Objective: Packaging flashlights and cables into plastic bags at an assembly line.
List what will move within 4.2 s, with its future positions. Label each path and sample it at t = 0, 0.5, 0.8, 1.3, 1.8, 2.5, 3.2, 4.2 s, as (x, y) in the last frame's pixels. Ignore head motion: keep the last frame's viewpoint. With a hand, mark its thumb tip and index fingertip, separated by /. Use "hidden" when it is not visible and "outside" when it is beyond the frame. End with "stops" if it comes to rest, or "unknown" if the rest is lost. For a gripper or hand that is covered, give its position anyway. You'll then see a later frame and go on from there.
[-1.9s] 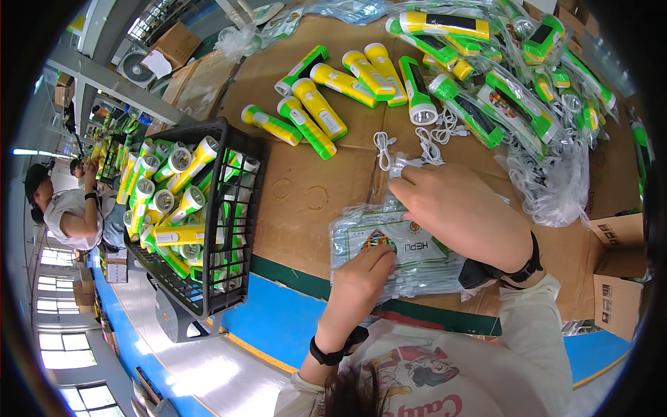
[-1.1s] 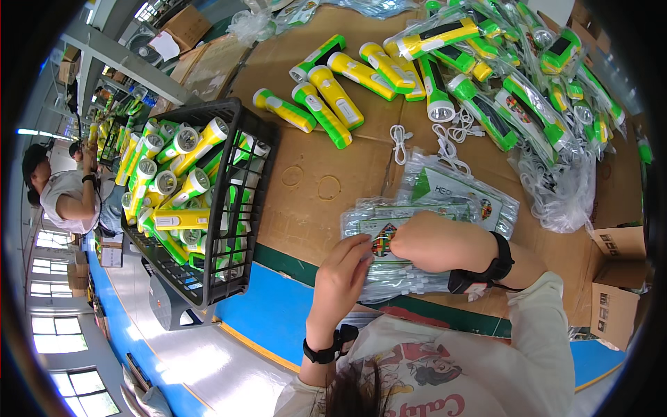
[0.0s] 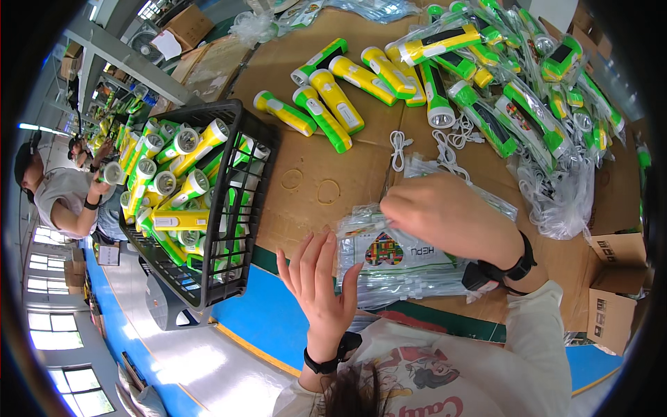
green and yellow flashlight: (388, 73) (388, 73) (388, 73) (388, 73) (388, 73) (388, 73) (363, 72) (398, 258)
clear printed plastic bag: (391, 224) (399, 233) (394, 238) (382, 259) (386, 257) (353, 292) (338, 241) (399, 257)
left hand: (350, 258)/(344, 239) (344, 261)/(343, 263) (359, 257)/(357, 254) (348, 265)/(346, 256) (352, 264)/(351, 253) (290, 299)/(286, 296) (330, 313)/(332, 302) (372, 286)/(360, 265)
right hand: (403, 228)/(405, 214) (455, 212)/(466, 202) (456, 220)/(461, 209) (376, 273)/(357, 261) (375, 274)/(366, 260) (411, 286)/(400, 263) (392, 76)/(366, 84) (417, 244)/(398, 233)

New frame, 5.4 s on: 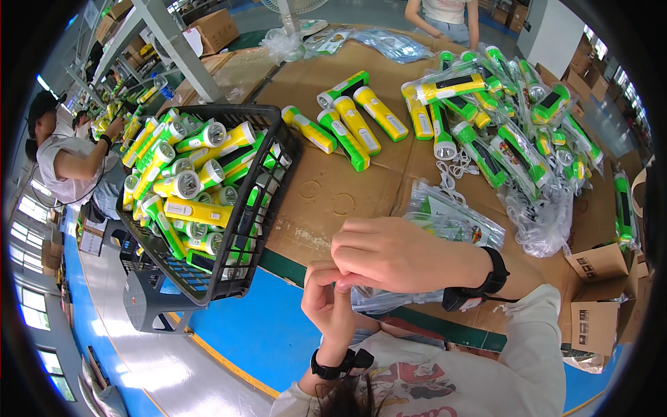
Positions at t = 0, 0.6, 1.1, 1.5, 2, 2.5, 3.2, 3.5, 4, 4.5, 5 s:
green and yellow flashlight: hidden (406, 257) (527, 135) stops
green and yellow flashlight: (343, 139) (343, 139) (343, 139) (343, 139) (343, 139) (343, 139) (343, 139) (343, 139) (343, 139) (344, 140) (385, 286)
clear printed plastic bag: (380, 294) (399, 256) (527, 135) stops
clear printed plastic bag: (409, 255) (409, 255) (409, 255) (409, 254) (408, 254) (406, 253) (381, 288) (383, 293) (324, 329) (332, 269) (375, 235)
left hand: (349, 274)/(345, 277) (312, 252)/(308, 242) (387, 295)/(389, 277) (389, 286)/(389, 276) (391, 280)/(391, 269) (361, 277)/(360, 272) (368, 289)/(363, 282) (370, 298)/(372, 288) (265, 326)/(274, 327) (322, 330)/(326, 316) (347, 311)/(364, 296)
right hand: (346, 288)/(355, 269) (462, 241)/(463, 235) (568, 169)/(581, 151) (424, 286)/(430, 275) (427, 274)/(428, 266) (450, 267)/(447, 258) (385, 295)/(387, 283) (398, 292)/(399, 281) (434, 319)/(398, 312) (348, 158)/(354, 130) (377, 296)/(357, 275)

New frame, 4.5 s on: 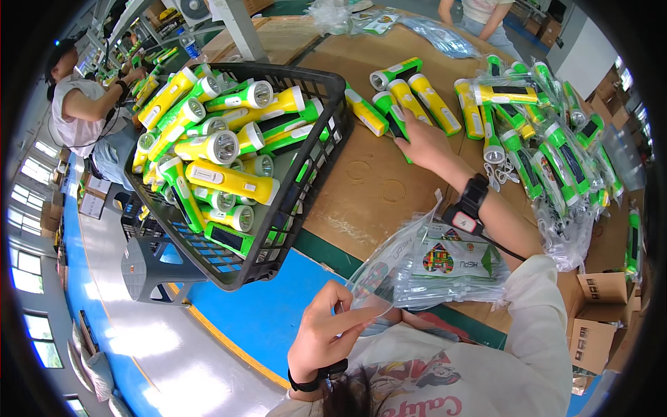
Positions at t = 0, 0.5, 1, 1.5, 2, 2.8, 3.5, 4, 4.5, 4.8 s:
green and yellow flashlight: (395, 123) (454, 284) (450, 270) (443, 255) (441, 250) (460, 247) (476, 244) (562, 108) stops
clear printed plastic bag: (394, 261) (440, 229) (453, 265) (443, 253) (436, 249) (426, 295) (468, 243) (562, 108) stops
coiled white cable: (493, 179) (493, 179) (493, 179) (494, 184) (421, 268) (442, 254) (461, 239) hidden hidden hidden
bagged green flashlight: (522, 164) (522, 164) (522, 164) (522, 164) (522, 164) (522, 164) (522, 164) (522, 164) (521, 180) (520, 188)
left hand: (366, 323)/(377, 310) (394, 305)/(417, 291) (425, 309)/(425, 295) (403, 277)/(399, 252) (386, 269)/(396, 251) (376, 260)/(381, 266) (354, 230)/(367, 231) (427, 302)/(433, 275) stops
right hand: (397, 143)/(405, 114) (436, 292)/(422, 270) (454, 271)/(455, 257) (502, 200)/(509, 195) (453, 266)/(454, 258) (388, 280)/(399, 266) (529, 242)/(532, 240) (611, 176)/(619, 169) (488, 128)/(481, 114) (494, 117)/(488, 107)

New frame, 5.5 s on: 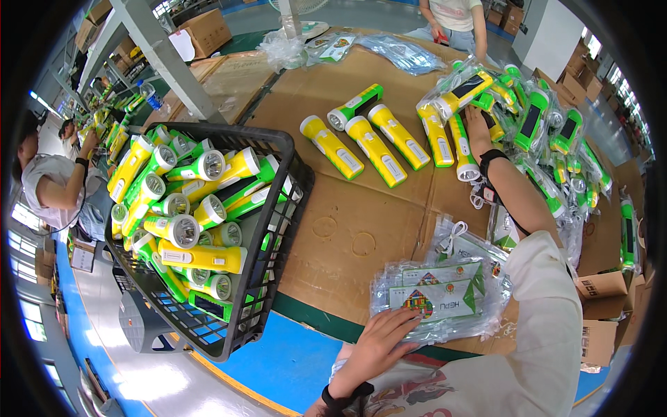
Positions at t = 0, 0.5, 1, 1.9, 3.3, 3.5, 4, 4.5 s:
green and yellow flashlight: hidden (481, 121) (476, 171) (476, 171) (476, 171) (476, 171) (476, 171) (473, 152)
clear printed plastic bag: (432, 300) (432, 300) (432, 300) (435, 297) (415, 341) (422, 338) (397, 377) (409, 310)
bagged yellow-sided flashlight: (462, 93) (435, 99) stops
left hand: (418, 346)/(421, 319) (417, 345)/(420, 319) (414, 342)/(418, 318) (431, 321)/(434, 312) (407, 345)/(399, 344) (405, 354)/(399, 353) (303, 386)/(315, 386) (385, 376)/(386, 372)
right hand: (477, 134)/(466, 114) (488, 130)/(476, 114) (479, 235)/(471, 208) (466, 316)/(467, 308) (427, 343)/(434, 336) (434, 336)/(448, 326) (483, 327)/(456, 336) (473, 171)/(487, 149)

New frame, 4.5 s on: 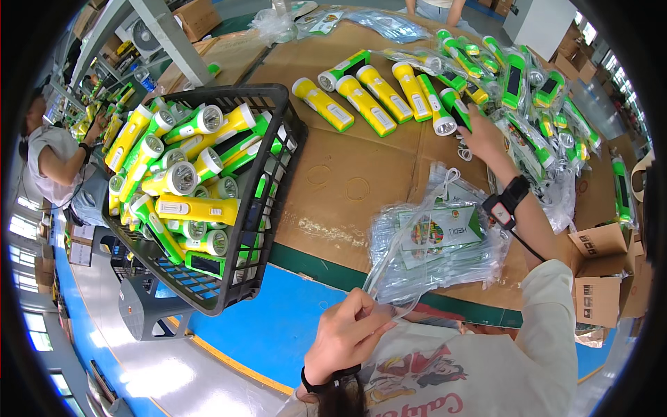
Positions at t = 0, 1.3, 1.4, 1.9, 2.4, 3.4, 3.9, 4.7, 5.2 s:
green and yellow flashlight: (457, 111) (402, 245) (402, 244) (384, 249) (378, 249) (513, 186) (580, 110) stops
clear printed plastic bag: (406, 250) (396, 242) (395, 241) (381, 244) (377, 246) (508, 174) (580, 110) stops
left hand: (388, 326)/(389, 319) (369, 289)/(331, 257) (364, 283)/(332, 255) (335, 257)/(335, 259) (317, 251)/(320, 251) (391, 261)/(383, 235) (417, 292)/(420, 260) (399, 268)/(401, 258) (418, 277)/(416, 251)
right hand: (459, 129)/(472, 108) (461, 183)/(449, 173) (460, 176)/(451, 165) (398, 222)/(403, 217) (396, 237)/(406, 223) (582, 181)/(579, 180) (593, 137)/(596, 138) (425, 266)/(429, 250) (446, 258)/(444, 251)

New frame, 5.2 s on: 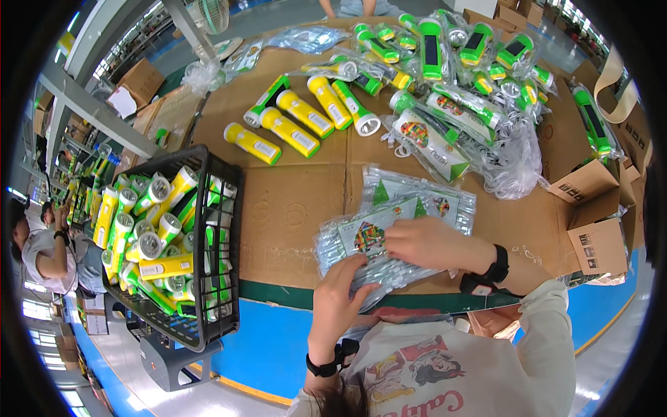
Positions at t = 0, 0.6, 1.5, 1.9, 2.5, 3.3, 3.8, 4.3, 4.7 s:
clear printed plastic bag: (384, 229) (354, 239) (360, 225) (367, 233) (373, 234) stops
clear printed plastic bag: hidden hidden (368, 293) (389, 275) (386, 279) (375, 280) (350, 304) (347, 304) (348, 296)
left hand: (374, 284)/(364, 260) (334, 289)/(322, 277) (368, 285)/(368, 284) (382, 276)/(374, 250) (377, 289)/(372, 278) (342, 296)/(340, 289) (343, 292)/(340, 285) stops
right hand: (400, 258)/(397, 251) (388, 261)/(385, 253) (423, 229)/(411, 212) (430, 219)/(415, 210) (408, 278)/(403, 276) (412, 240)/(411, 234) (353, 302)/(338, 297) (352, 301)/(335, 292) (351, 293)/(342, 282)

